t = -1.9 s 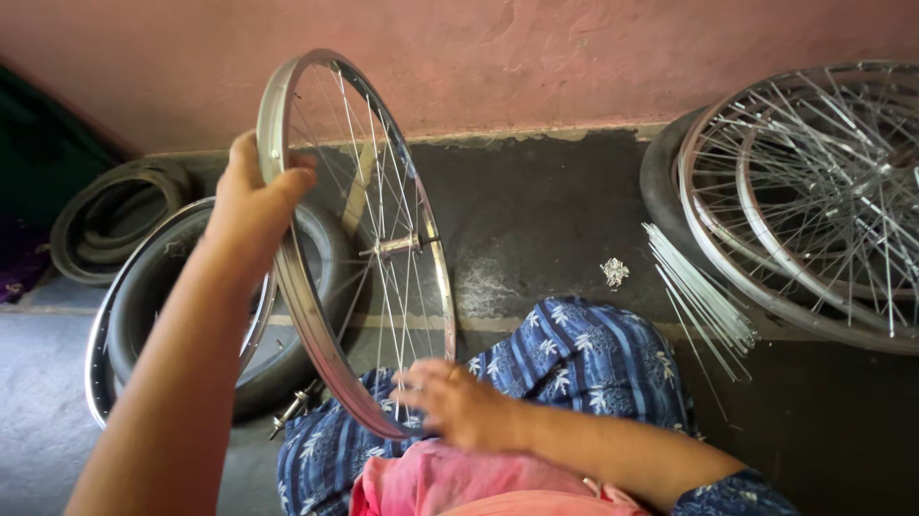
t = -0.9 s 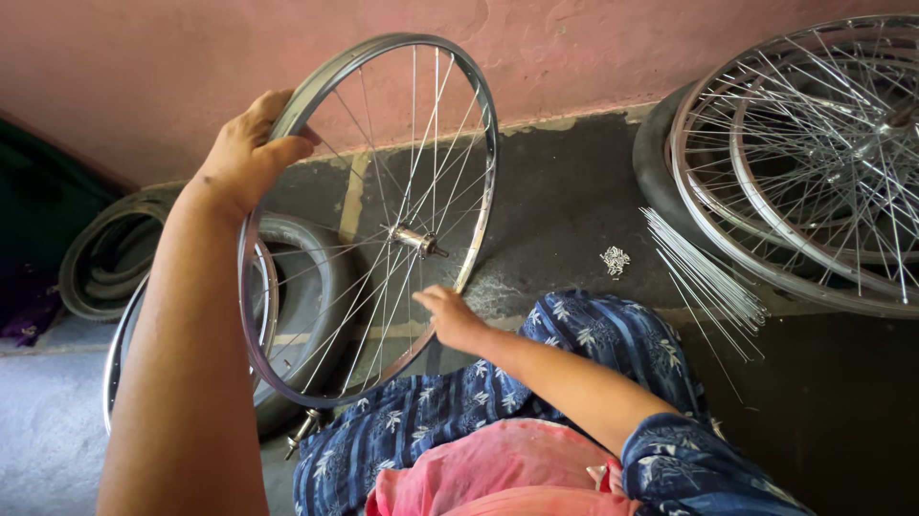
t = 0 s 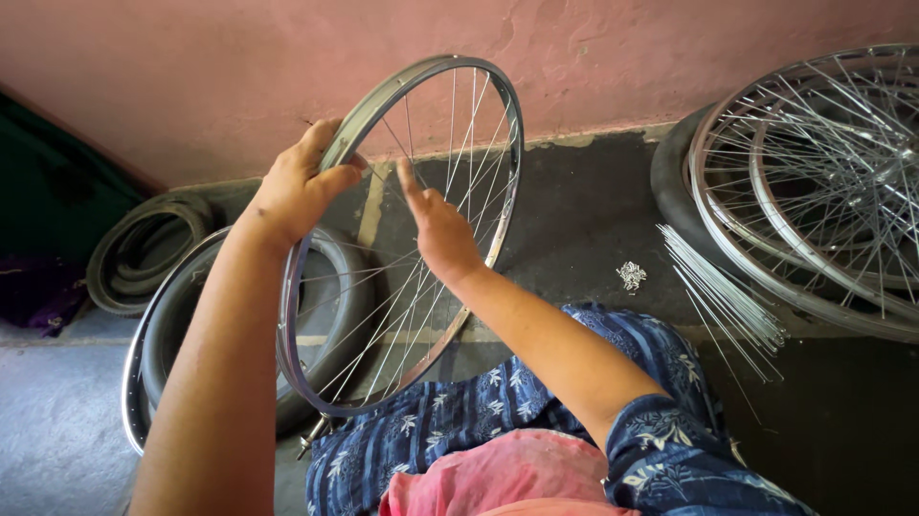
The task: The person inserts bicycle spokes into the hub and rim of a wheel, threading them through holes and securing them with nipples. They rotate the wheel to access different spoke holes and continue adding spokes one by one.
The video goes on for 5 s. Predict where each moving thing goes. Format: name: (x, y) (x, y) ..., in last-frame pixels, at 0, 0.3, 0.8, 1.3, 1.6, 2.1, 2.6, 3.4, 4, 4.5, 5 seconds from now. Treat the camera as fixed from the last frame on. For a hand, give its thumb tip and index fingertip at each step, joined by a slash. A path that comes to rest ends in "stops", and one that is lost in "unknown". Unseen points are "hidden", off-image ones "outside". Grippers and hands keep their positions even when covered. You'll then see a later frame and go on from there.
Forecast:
partly laced bicycle wheel: (405, 236) (396, 241) (388, 258) (388, 253) (386, 255) (388, 263) (378, 250) (381, 223) (366, 228) stops
left hand: (351, 176)/(349, 128) (334, 189)/(333, 144) (312, 237)/(305, 181) (336, 370)/(299, 329) (347, 363)/(303, 312) (347, 325)/(360, 273) (325, 371)/(334, 307) (310, 349)/(318, 282) (301, 355)/(309, 289) (310, 356)/(309, 288) (313, 363)/(315, 292)
right hand: (428, 214)/(405, 165) (431, 217)/(446, 214) (413, 212)/(406, 210) (402, 253)/(394, 251) (402, 265)/(394, 263) (414, 280)/(403, 275) (612, 275)/(610, 271) (624, 270)/(622, 271) (622, 276)/(624, 270) (486, 252)/(490, 247) (456, 286)/(444, 256)

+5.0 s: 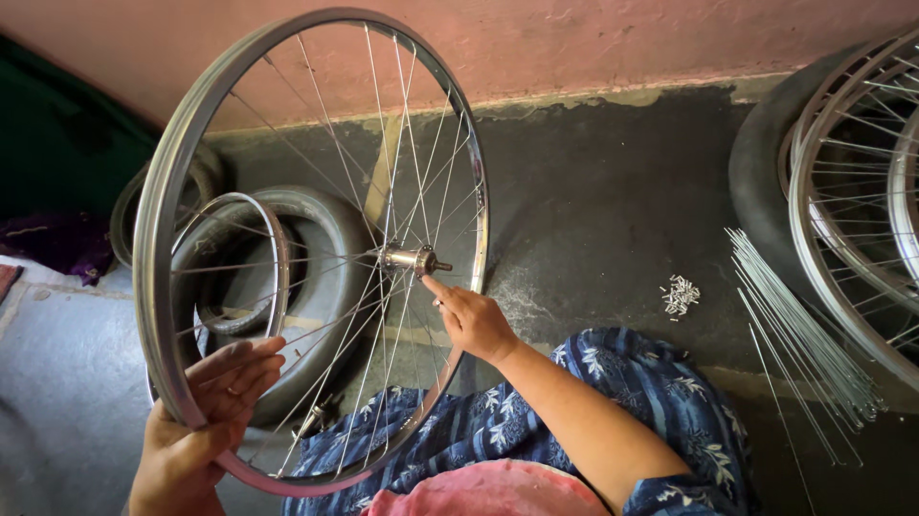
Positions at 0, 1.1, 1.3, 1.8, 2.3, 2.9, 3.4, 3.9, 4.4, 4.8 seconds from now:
partly laced bicycle wheel: (327, 254) (332, 255) (332, 255) (338, 255) (358, 284) (408, 288) (442, 295) (422, 317) (396, 340) (396, 335)
small spoke nipple: hidden hidden hidden hidden hidden hidden hidden (559, 482) (478, 488) (477, 491)
left hand: (232, 440)/(244, 344) (247, 439)/(259, 349) (245, 440)/(259, 351) (259, 442)/(272, 356) (371, 388)/(366, 350) (474, 393)/(487, 387) (507, 416)/(517, 418) (489, 426)/(507, 420) (488, 431)/(503, 421) (497, 428)/(510, 422)
right hand: (444, 306)/(426, 276) (441, 304)/(426, 272) (442, 304)/(427, 272) (446, 295)/(432, 264) (471, 442)/(472, 439) (519, 497)/(518, 481) outside/(539, 515) (574, 505)/(568, 494) (501, 500)/(477, 500) (495, 496)/(478, 504)

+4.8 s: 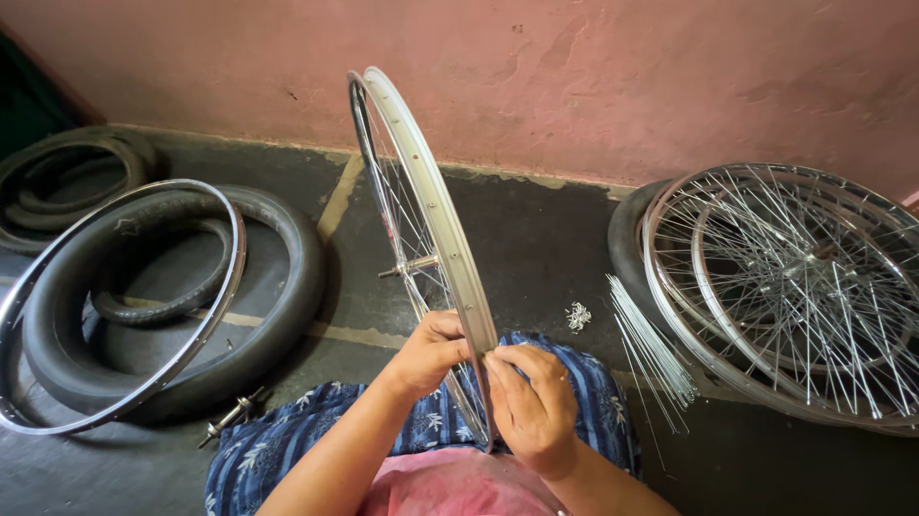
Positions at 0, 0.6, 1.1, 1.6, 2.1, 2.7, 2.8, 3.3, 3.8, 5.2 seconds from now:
right hand: (495, 364)/(493, 353) (495, 362)/(488, 342) (494, 358)/(492, 342) (483, 375)/(478, 356) (489, 377)/(480, 356) (489, 364)/(484, 346) (490, 368)/(482, 349) (493, 370)/(487, 353) (501, 379)/(503, 362) (495, 410)/(502, 377)

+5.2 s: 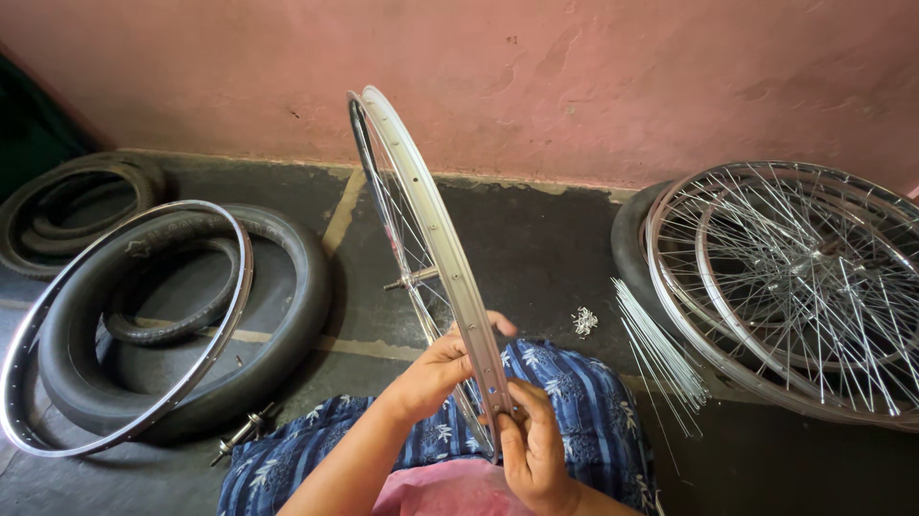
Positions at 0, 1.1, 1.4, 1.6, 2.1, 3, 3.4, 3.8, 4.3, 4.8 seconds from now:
partly laced bicycle wheel: (428, 272) (399, 253) (357, 258) (362, 249) (411, 215) (382, 245) (372, 244) (366, 242) (379, 231) (381, 213)
single metal spoke: (656, 413) (656, 413) (656, 413) (656, 413) (656, 413) (652, 393) (628, 340) (532, 333) (491, 299) (492, 301)
left hand: (481, 362)/(496, 372) (361, 296)/(362, 268) (320, 171)/(269, 117) (312, 160)/(285, 112) (401, 108)/(363, 66) (393, 123)/(353, 114) (383, 134)/(344, 118) (371, 150)/(338, 112) (386, 140)/(354, 104) (395, 133)/(364, 95)
right hand: (506, 419)/(512, 386) (441, 399)/(445, 353) (403, 455)/(381, 426) (551, 383)/(543, 359) (650, 434)/(669, 424) (656, 417)/(664, 417) (648, 390)/(644, 378) (577, 390)/(567, 368) (513, 327)/(508, 323) (514, 327)/(506, 316)

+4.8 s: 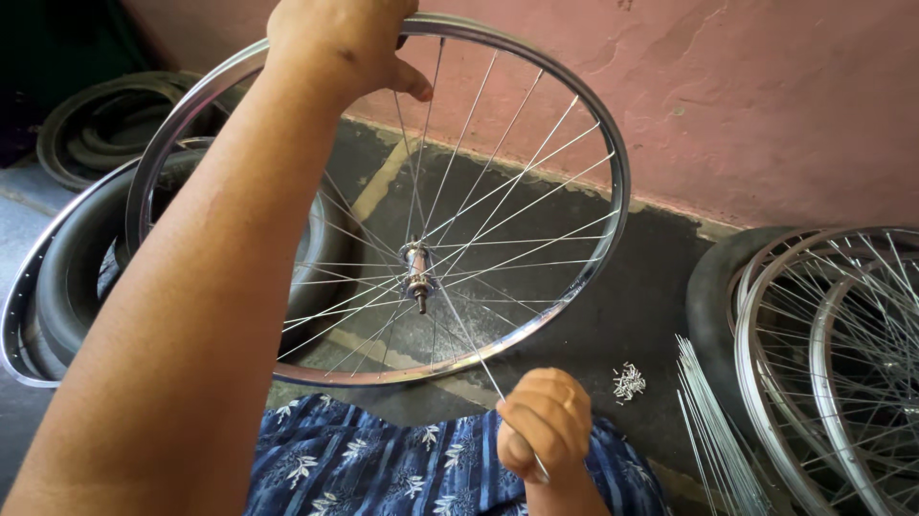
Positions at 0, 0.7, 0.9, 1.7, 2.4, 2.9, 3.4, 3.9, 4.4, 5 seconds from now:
partly laced bicycle wheel: (385, 208) (386, 209) (385, 209) (365, 220) (387, 249) (377, 248) (364, 269) (350, 265) (333, 260) (336, 272)
bundle of loose spokes: (718, 433) (718, 433) (718, 433) (718, 433) (716, 433) (711, 434) (687, 487) outside stops
single metal spoke: (491, 378) (475, 334) (476, 332) (441, 269) (420, 233) stops
single metal spoke: hidden hidden hidden hidden hidden hidden hidden (712, 479) (468, 459) (402, 412)
left hand: (421, 103)/(389, 43) (421, 102)/(389, 42) (420, 103)/(388, 41) (402, 114)/(375, 51) (392, 145)/(373, 76) (383, 138)/(352, 75) (397, 165)/(354, 101) (391, 159)/(349, 92) (355, 158)/(311, 91) (371, 172)/(325, 104)
right hand: (512, 432)/(507, 404) (493, 372)/(492, 359) (497, 370)/(495, 359) (541, 334)/(544, 316) (681, 483)/(783, 462) (703, 471)/(723, 451) outside outside outside (443, 495)/(439, 488)

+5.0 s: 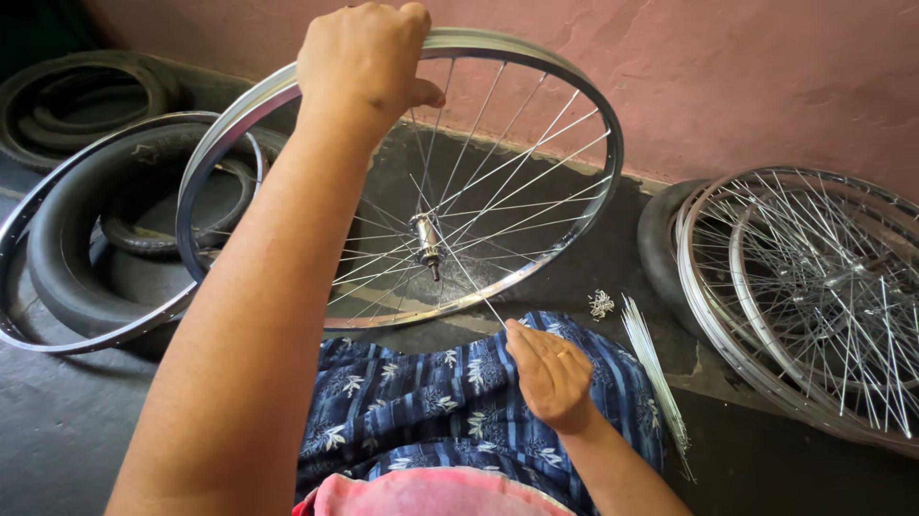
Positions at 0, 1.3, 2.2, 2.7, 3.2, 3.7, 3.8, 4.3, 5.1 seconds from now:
partly laced bicycle wheel: (405, 186) (411, 183) (414, 196) (425, 191) stops
single metal spoke: hidden hidden (706, 375) (482, 340) (473, 347) (459, 331) stops
left hand: (436, 101)/(405, 44) (449, 97)/(423, 40) (463, 109)/(437, 49) (474, 106)/(451, 47) (465, 103)/(443, 49) (479, 110)/(461, 52) (479, 110)/(461, 51) (477, 111)/(457, 51) (475, 108)/(453, 57)
right hand: (511, 340)/(512, 328) (669, 424)/(680, 424) (716, 409)/(721, 413) (510, 451)/(528, 438) (490, 438)/(505, 428) (457, 403)/(472, 397) (457, 403)/(471, 396) (455, 411)/(468, 405) (452, 410)/(467, 403)

